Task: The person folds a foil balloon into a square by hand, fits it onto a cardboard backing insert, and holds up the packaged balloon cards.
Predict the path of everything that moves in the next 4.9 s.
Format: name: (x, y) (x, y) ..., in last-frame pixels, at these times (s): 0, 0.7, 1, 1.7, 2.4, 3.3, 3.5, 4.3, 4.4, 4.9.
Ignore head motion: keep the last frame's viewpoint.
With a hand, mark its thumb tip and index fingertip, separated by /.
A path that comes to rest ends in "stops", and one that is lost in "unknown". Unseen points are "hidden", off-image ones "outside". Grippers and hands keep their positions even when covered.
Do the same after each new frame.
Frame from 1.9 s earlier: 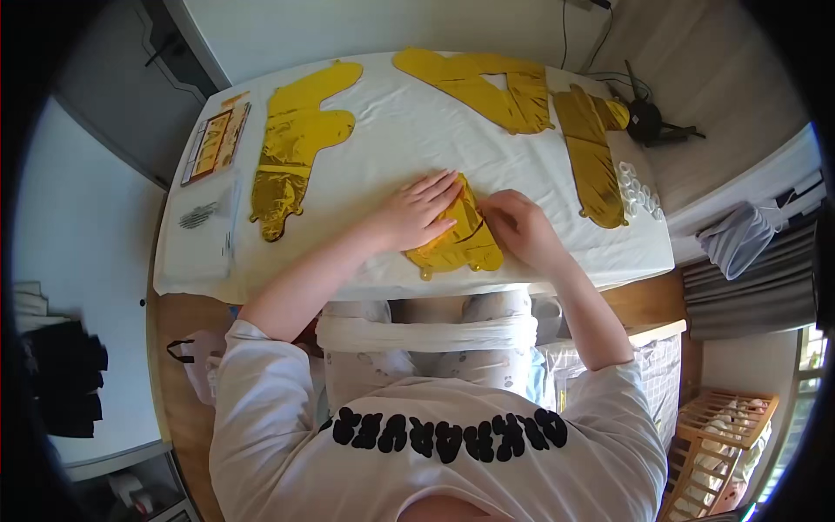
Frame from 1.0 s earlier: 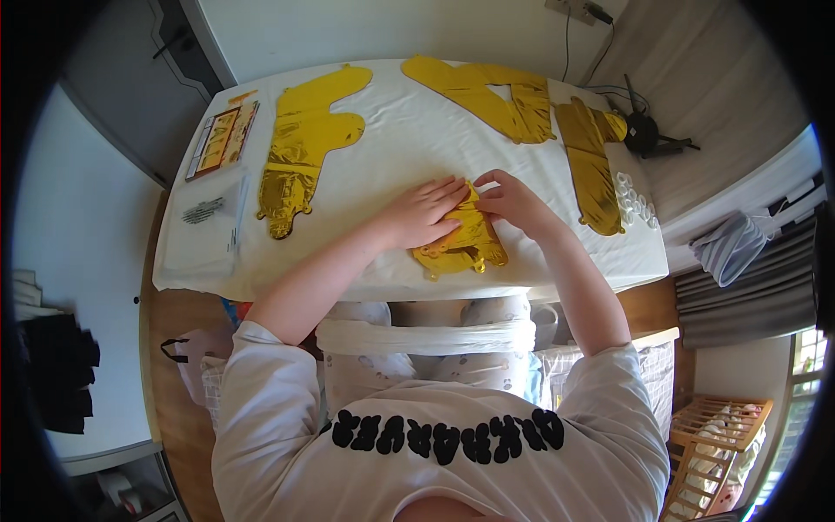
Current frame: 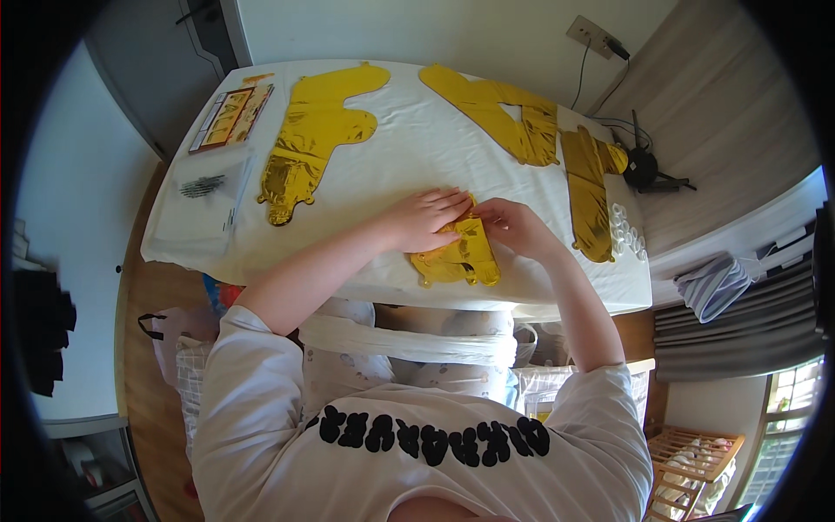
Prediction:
folded gold foil balloon: (455, 245) (456, 242) (454, 242) (446, 228) (446, 233) (449, 235) (442, 231) stops
left hand: (456, 236)/(467, 200) (455, 236)/(464, 201) (452, 243)/(465, 200) (451, 194)/(459, 169) (450, 192)/(464, 194) (448, 227)/(458, 204) (439, 276)/(445, 234) (418, 258)/(432, 234) (418, 263)/(435, 241) (420, 243)/(426, 228)
right hand: (483, 224)/(474, 212) (487, 232)/(477, 221) (489, 240)/(481, 229) (465, 217)/(468, 216) (486, 239)/(480, 227) (483, 231)/(480, 226) (483, 231)/(479, 226) (476, 217)/(466, 203) (475, 215)/(466, 203) (468, 214)/(459, 209)

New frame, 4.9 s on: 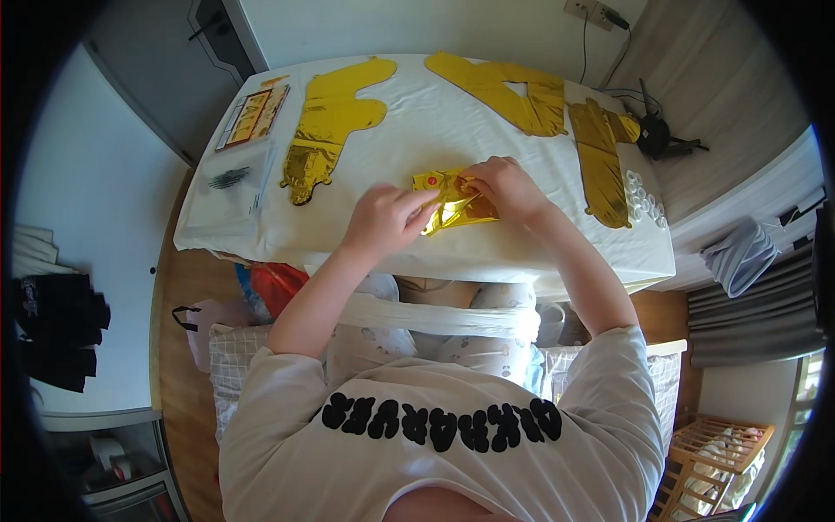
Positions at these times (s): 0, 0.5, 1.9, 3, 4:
folded gold foil balloon: (453, 200) (453, 199) (454, 202) (454, 210) (454, 219)
left hand: (429, 211)/(434, 197) (435, 233)/(443, 206) (460, 200)/(470, 167) (468, 198)/(469, 163) (462, 201)/(483, 178)
right hand: (476, 184)/(468, 181) (476, 187)/(467, 182) (477, 218)/(474, 201) (483, 218)/(478, 209) (471, 219)/(471, 211)

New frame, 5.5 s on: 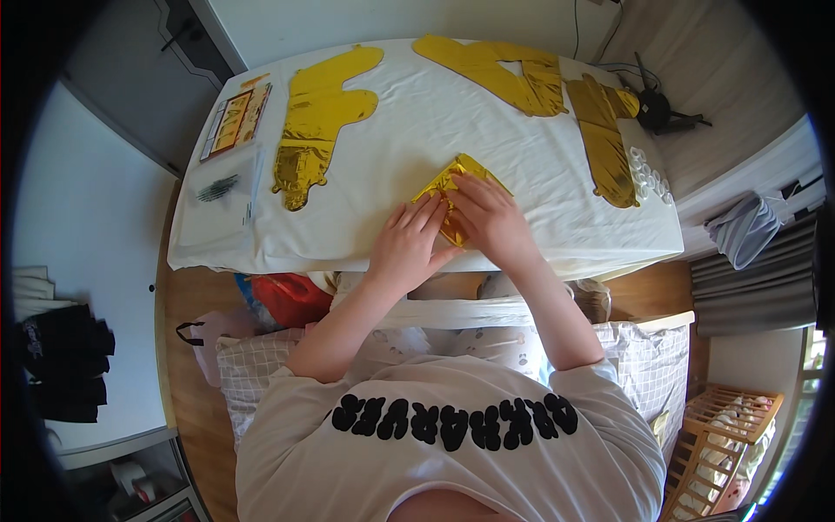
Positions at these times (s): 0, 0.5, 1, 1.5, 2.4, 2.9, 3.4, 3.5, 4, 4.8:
left hand: (458, 248)/(442, 202) (449, 219)/(443, 194) (446, 193)/(466, 164) (450, 210)/(439, 171) (459, 207)/(478, 180) (464, 211)/(477, 178) unknown
right hand: (462, 208)/(462, 183) (462, 221)/(462, 190) (462, 222)/(462, 190) (474, 240)/(467, 219) (465, 253)/(464, 242) (480, 251)/(477, 237) (475, 248)/(471, 238) (473, 245)/(467, 235) (467, 236)/(467, 225) (472, 241)/(467, 231)

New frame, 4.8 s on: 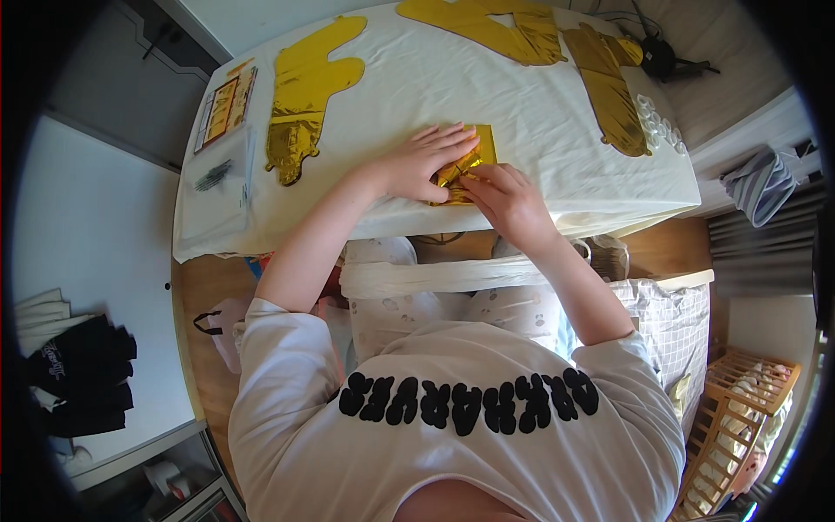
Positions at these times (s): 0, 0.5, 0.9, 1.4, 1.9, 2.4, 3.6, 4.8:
left hand: (449, 197)/(476, 139) (452, 198)/(477, 139) (456, 172)/(476, 140) (464, 189)/(477, 141) (466, 189)/(478, 141) (467, 191)/(478, 140) (466, 191)/(491, 178) (469, 195)/(492, 156)
right hand: (475, 199)/(468, 188) (465, 215)/(456, 191) (454, 221)/(453, 195) (481, 202)/(478, 181) (499, 199)/(502, 195) (496, 194)/(501, 187) (503, 208)/(505, 197) (490, 218)/(484, 195)

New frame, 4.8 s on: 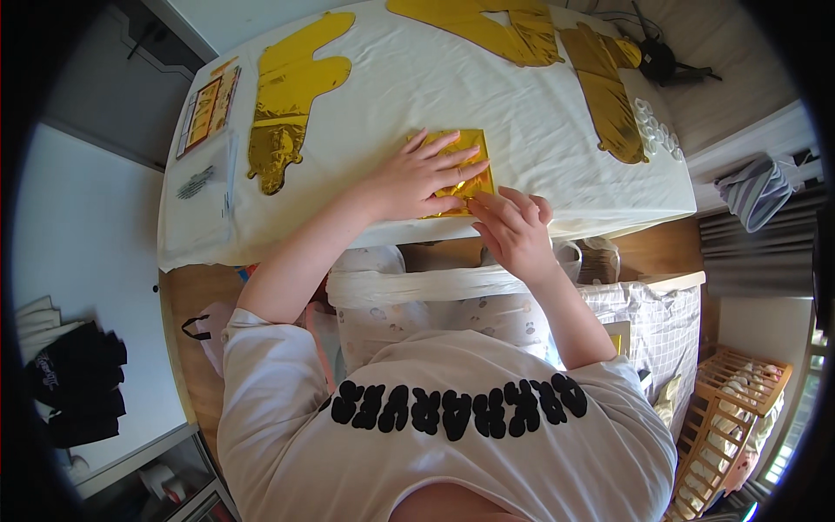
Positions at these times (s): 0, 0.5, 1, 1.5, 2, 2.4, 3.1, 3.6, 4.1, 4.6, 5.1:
right hand: (480, 227)/(474, 204) (485, 234)/(472, 208) (478, 237)/(468, 208) (487, 192)/(479, 182) (476, 139)/(466, 130) (474, 144)/(467, 137) (483, 141)/(467, 137) (487, 138)/(485, 136) (493, 145)/(487, 139) (494, 146)/(484, 136) (495, 152)/(474, 126)

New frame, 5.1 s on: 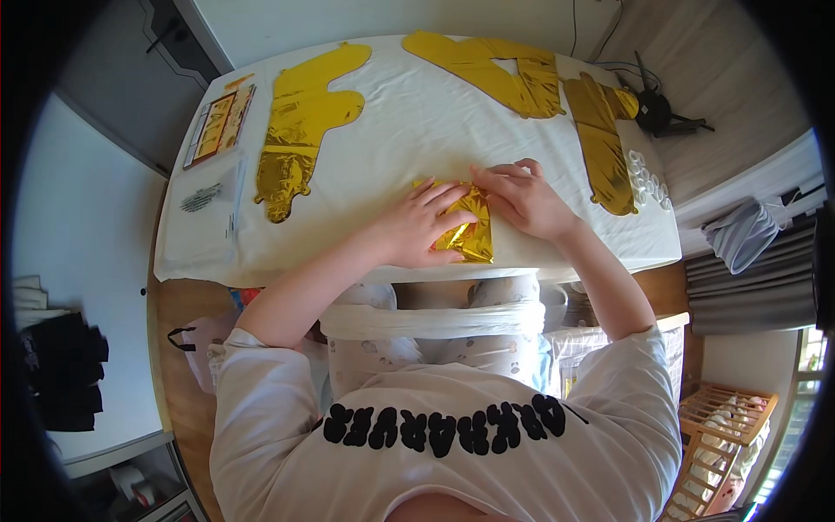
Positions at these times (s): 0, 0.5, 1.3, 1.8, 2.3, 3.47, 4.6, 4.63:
folded gold foil balloon: (455, 222) (456, 221) (454, 234) (458, 254) (455, 253) (445, 194) (444, 205) (444, 206)
left hand: (459, 256)/(470, 216) (457, 254)/(469, 214) (449, 275)/(472, 217) (436, 305)/(483, 234) (412, 258)/(479, 206) (441, 223)/(443, 154) (432, 245)/(445, 172) (432, 246)/(444, 172)
right hand: (494, 201)/(477, 175) (505, 196)/(488, 169) (487, 276)/(467, 265) (472, 285)/(460, 279) (480, 255)/(460, 243) (455, 173)/(457, 171) (452, 233)/(459, 174) (452, 233)/(459, 174)

